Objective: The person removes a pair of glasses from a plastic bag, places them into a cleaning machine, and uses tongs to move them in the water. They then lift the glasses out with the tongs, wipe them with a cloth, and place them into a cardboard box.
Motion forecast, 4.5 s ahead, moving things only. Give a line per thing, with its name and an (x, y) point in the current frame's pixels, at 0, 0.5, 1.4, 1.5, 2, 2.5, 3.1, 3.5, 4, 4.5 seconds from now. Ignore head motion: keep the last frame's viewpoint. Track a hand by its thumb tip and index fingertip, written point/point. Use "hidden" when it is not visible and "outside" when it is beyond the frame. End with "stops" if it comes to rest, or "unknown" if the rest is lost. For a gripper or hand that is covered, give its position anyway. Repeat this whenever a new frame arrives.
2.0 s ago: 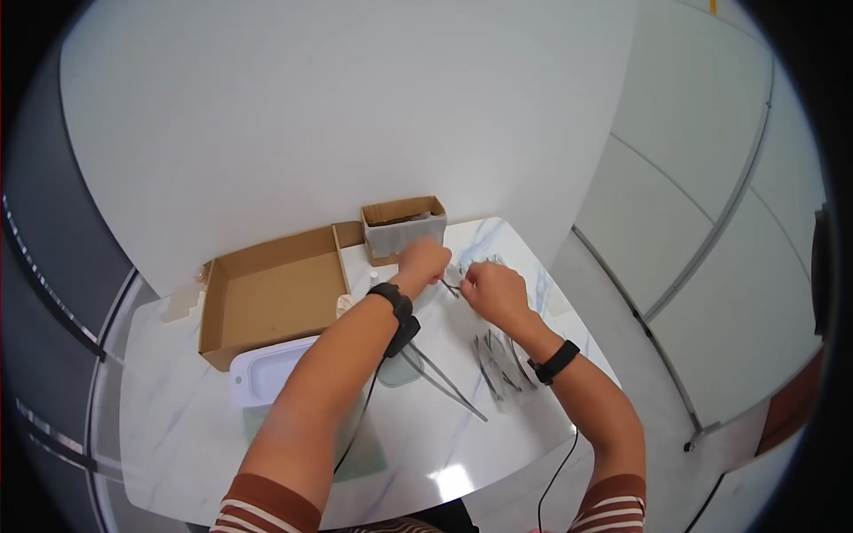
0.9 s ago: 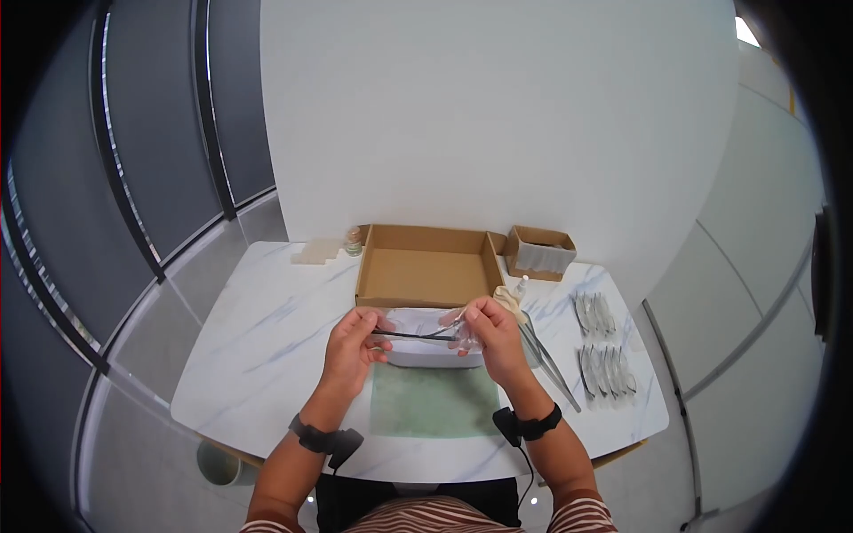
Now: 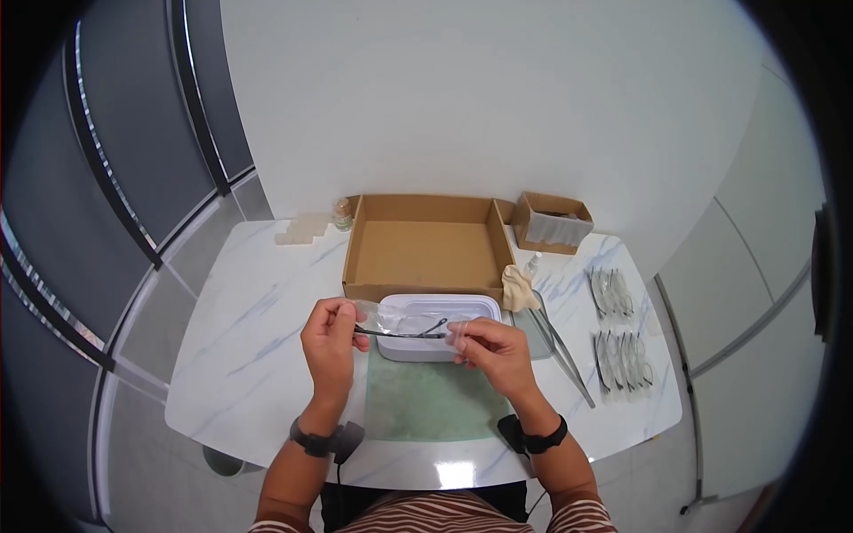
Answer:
black-framed glasses: (401, 333) (405, 335) (412, 331) (421, 329) (473, 311) (447, 320) stops
clear plastic bag: (404, 325) (405, 326) (398, 319) (390, 319) (344, 295) (348, 301) (380, 360) (332, 346) (314, 290) (305, 296)
left hand: (345, 304)/(353, 307) (349, 305)/(360, 314) (335, 300)/(348, 303) (324, 296)/(338, 299) (272, 285)/(285, 284) (280, 286)/(293, 284) (324, 301)/(340, 307) (283, 307)/(289, 311) (279, 280)/(280, 283) (261, 257)/(255, 264)
right hand: (457, 343)/(449, 329) (453, 349)/(450, 335) (465, 343)/(462, 333) (474, 340)/(473, 330) (519, 316)/(518, 306) (486, 324)/(487, 312) (408, 369)/(405, 341) (395, 359)/(391, 341) (445, 345)/(440, 335) (513, 333)/(508, 325)

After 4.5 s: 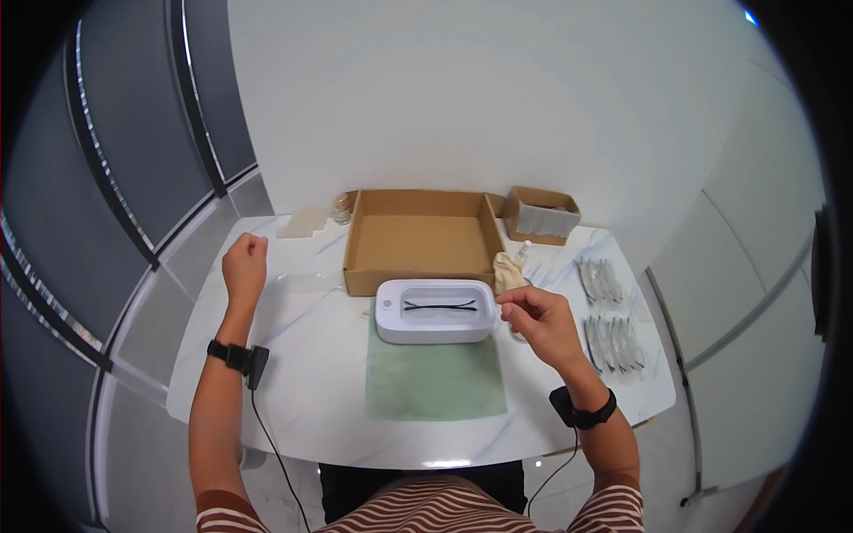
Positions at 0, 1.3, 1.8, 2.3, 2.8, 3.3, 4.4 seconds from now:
long metal tongs: (552, 336) (552, 336) (554, 331) (573, 313) (525, 297) (510, 291) (516, 288)
left hand: (265, 246)/(259, 253) (391, 335)/(383, 306) (338, 246)/(347, 273) (352, 264)/(360, 289) (339, 277)/(350, 297) (335, 285)/(347, 304) (342, 286)/(353, 306)
right hand: (504, 308)/(499, 302) (515, 328)/(513, 315) (548, 342)/(561, 319) (569, 326)/(577, 316) (528, 313)/(525, 292) (514, 306)/(506, 286) (514, 301)/(506, 288)

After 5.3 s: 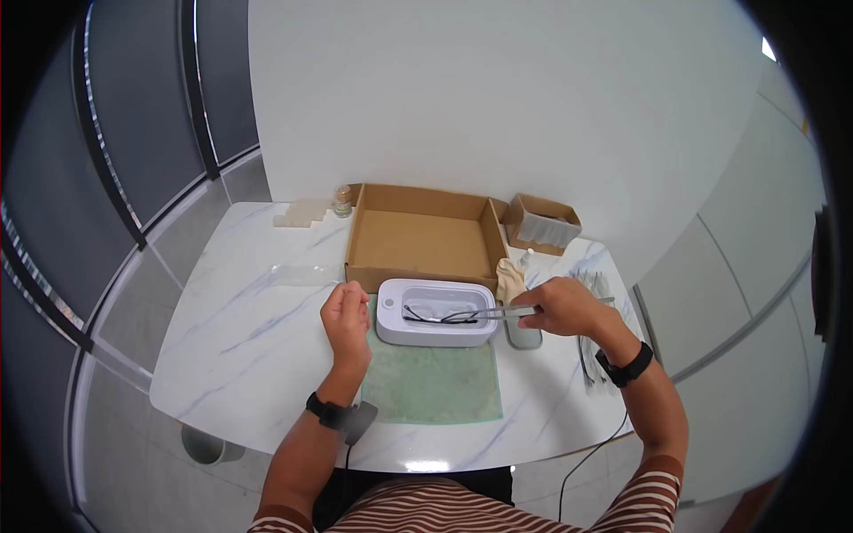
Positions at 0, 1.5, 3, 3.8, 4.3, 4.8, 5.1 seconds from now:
long metal tongs: (522, 310) (519, 314) (520, 304) (514, 302) (532, 295) (528, 292) (524, 289)
left hand: (353, 283)/(362, 303) (357, 283)/(367, 305) (363, 265)/(358, 293) stops
right hand: (525, 326)/(518, 308) (521, 326)/(516, 307) (521, 318)/(513, 300) (514, 313)/(506, 299) (534, 314)/(529, 292) (531, 309)/(527, 292) (529, 304)/(525, 293)

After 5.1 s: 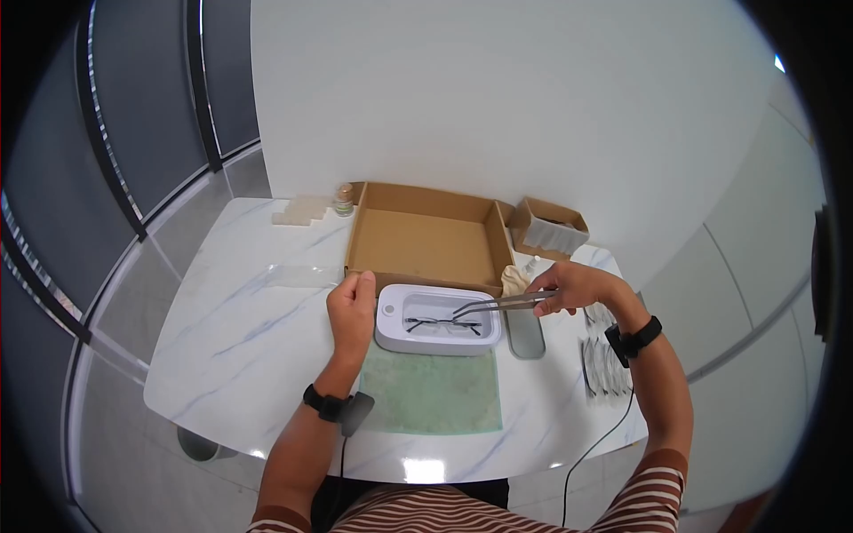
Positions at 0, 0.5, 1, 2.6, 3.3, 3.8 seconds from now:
long metal tongs: (529, 300) (528, 303) (536, 308) (527, 314) stops
right hand: (534, 316)/(530, 303) (532, 318)/(526, 308) (535, 323)/(529, 304) (530, 329)/(530, 316) stops

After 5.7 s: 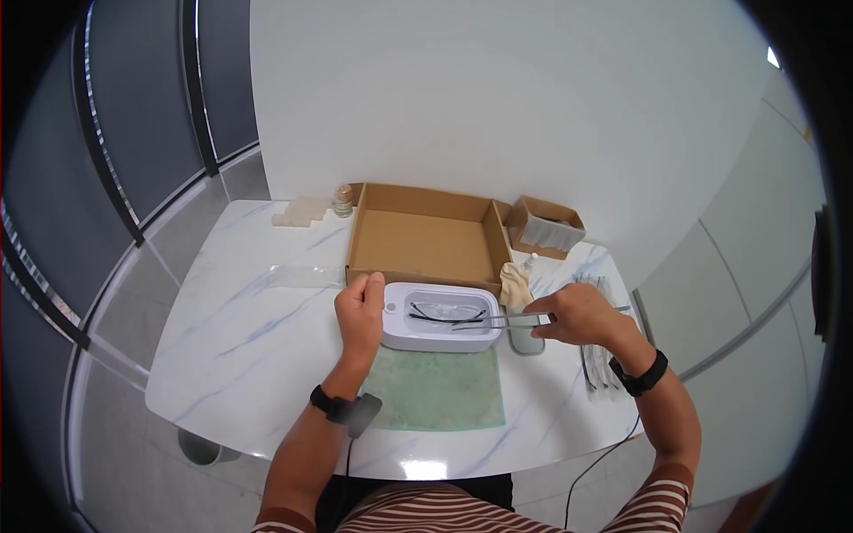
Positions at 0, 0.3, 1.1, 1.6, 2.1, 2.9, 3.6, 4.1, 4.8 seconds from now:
black-framed glasses: (446, 316) (448, 316) (450, 324) (450, 321) (448, 316) (448, 316) (445, 315) (442, 314) (465, 287)
long metal tongs: (534, 320) (532, 309) (534, 312) (534, 310) (532, 302) (528, 305) (523, 305) (512, 311) (523, 316)
right hand: (538, 335)/(531, 314) (533, 325)/(529, 303) (539, 326)/(531, 305) (538, 324)/(531, 304) (536, 318)/(531, 296) (528, 319)/(522, 300) (524, 318)/(517, 300) (511, 326)/(509, 308) (524, 332)/(524, 314)

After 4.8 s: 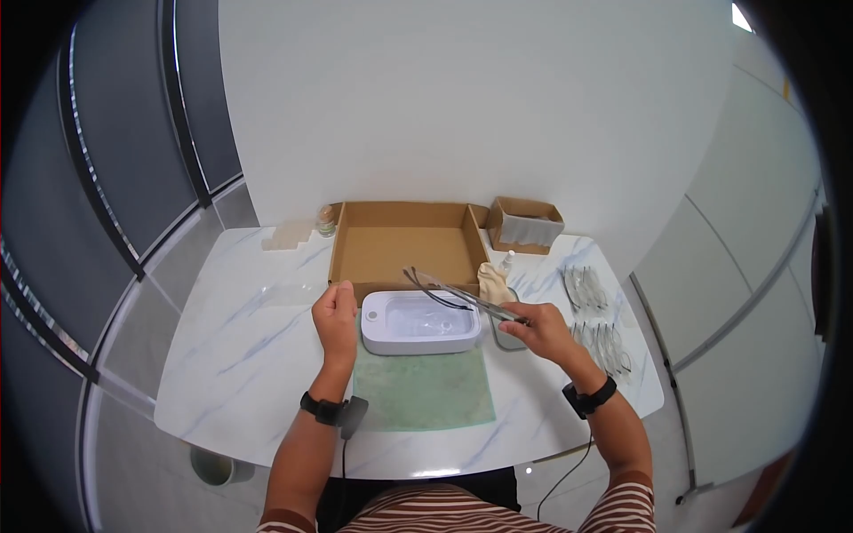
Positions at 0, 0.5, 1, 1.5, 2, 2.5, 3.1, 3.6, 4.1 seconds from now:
black-framed glasses: (437, 289) (426, 258) (434, 263) (433, 265) (432, 268) (433, 280) (433, 291) (411, 381) (403, 390)
long metal tongs: (500, 312) (479, 299) (481, 302) (484, 304) (485, 307) (495, 310) (500, 314) (499, 377) (508, 377)
left hand: (347, 283)/(349, 311) (328, 291)/(336, 317) (337, 295)/(346, 319) (339, 296)/(345, 320) (343, 297)/(349, 321) (342, 297)/(349, 320) (342, 294)/(349, 321) (335, 301)/(338, 332) (362, 337)/(348, 363)
right hand: (502, 327)/(501, 310) (474, 316)/(473, 298) (482, 319)/(481, 304) (485, 321)/(484, 304) (483, 323)/(482, 306) (496, 326)/(497, 310) (502, 330)/(503, 311) (489, 389)/(485, 372) (517, 391)/(510, 371)

